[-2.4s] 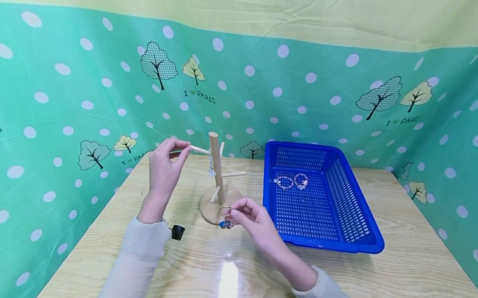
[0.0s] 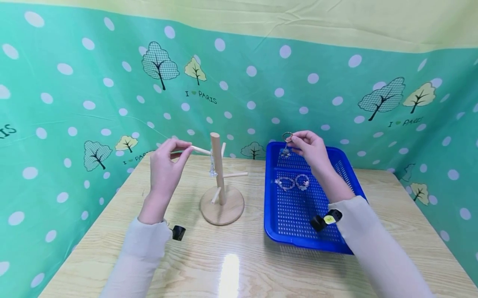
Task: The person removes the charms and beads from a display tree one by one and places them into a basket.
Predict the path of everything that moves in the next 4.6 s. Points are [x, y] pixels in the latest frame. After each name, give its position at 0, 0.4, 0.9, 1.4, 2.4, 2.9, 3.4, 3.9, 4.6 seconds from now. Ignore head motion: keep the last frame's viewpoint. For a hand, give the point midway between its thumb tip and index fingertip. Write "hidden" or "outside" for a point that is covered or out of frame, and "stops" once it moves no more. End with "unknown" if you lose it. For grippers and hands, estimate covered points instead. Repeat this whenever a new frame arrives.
key ring with blue charm: [286, 146] [282, 155] [281, 169] [284, 169] [288, 175] stops
left hand: [188, 146] [187, 146] [188, 146] [188, 146] [182, 150] [194, 176] [213, 194] [215, 200] [203, 197]
right hand: [290, 136] [286, 147] [284, 161] [290, 163] [291, 149] [282, 152] [278, 155] [272, 160] [267, 163]

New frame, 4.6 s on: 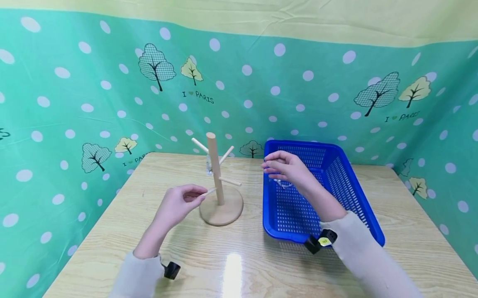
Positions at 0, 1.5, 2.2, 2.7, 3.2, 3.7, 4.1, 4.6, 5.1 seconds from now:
pale bead bracelet: [209, 164] [209, 164] [214, 158] [214, 158] [215, 155] [222, 147] [228, 141] [240, 139] [260, 142]
left hand: [202, 196] [205, 183] [207, 189] [207, 190] stops
right hand: [264, 161] [226, 151] [219, 156] [218, 157] [220, 150] [224, 142] [232, 134] [246, 132] [266, 136]

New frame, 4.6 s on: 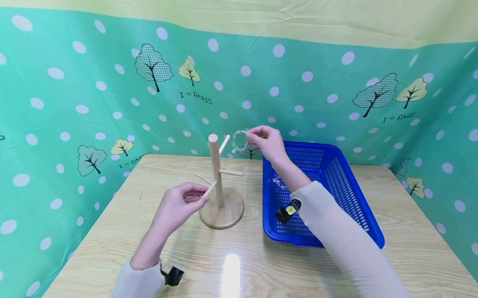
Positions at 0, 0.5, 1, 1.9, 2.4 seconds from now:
pale bead bracelet: [240, 141] [260, 144] [275, 153] [280, 192] [283, 197]
right hand: [245, 133] [265, 137] [281, 147] [283, 186] [291, 192]

